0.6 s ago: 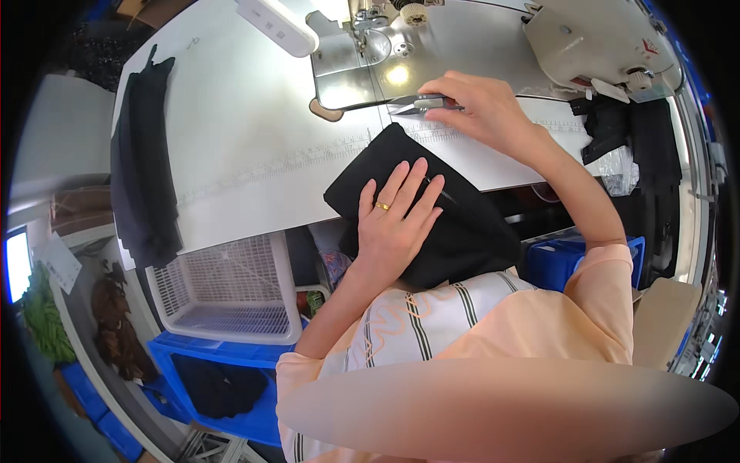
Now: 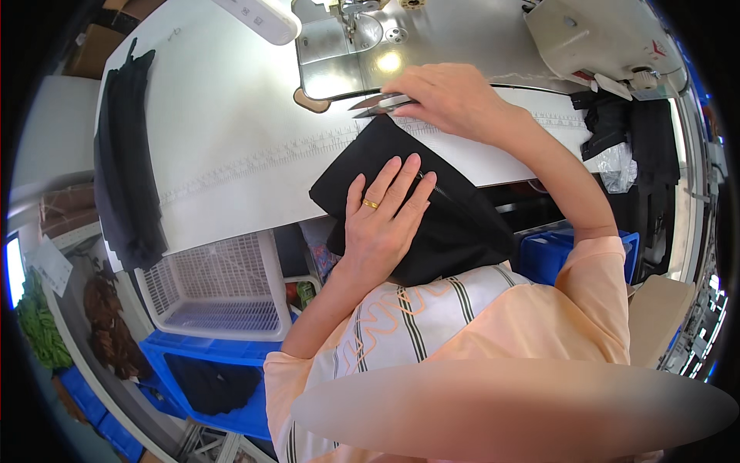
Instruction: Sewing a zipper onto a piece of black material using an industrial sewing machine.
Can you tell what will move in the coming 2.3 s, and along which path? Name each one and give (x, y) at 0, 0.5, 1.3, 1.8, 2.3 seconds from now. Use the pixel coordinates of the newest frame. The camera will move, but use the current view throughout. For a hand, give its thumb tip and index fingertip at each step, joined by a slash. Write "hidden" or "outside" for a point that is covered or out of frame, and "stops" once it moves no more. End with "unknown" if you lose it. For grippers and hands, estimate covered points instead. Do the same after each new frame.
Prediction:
black fabric panel with zipper: (416, 203) (377, 178) (391, 179) (372, 203) (283, 238)
metal thread snips: (387, 104) (507, 62) (528, 73) (528, 73) hidden
left hand: (418, 203)/(429, 176) (322, 175)/(313, 140) (414, 138)/(416, 100) (307, 202)/(325, 193) (234, 295)/(226, 283)
right hand: (402, 111)/(395, 87) (506, 71)/(506, 49) (459, 136)/(464, 120) (462, 193)/(467, 194) (411, 176)/(398, 173)

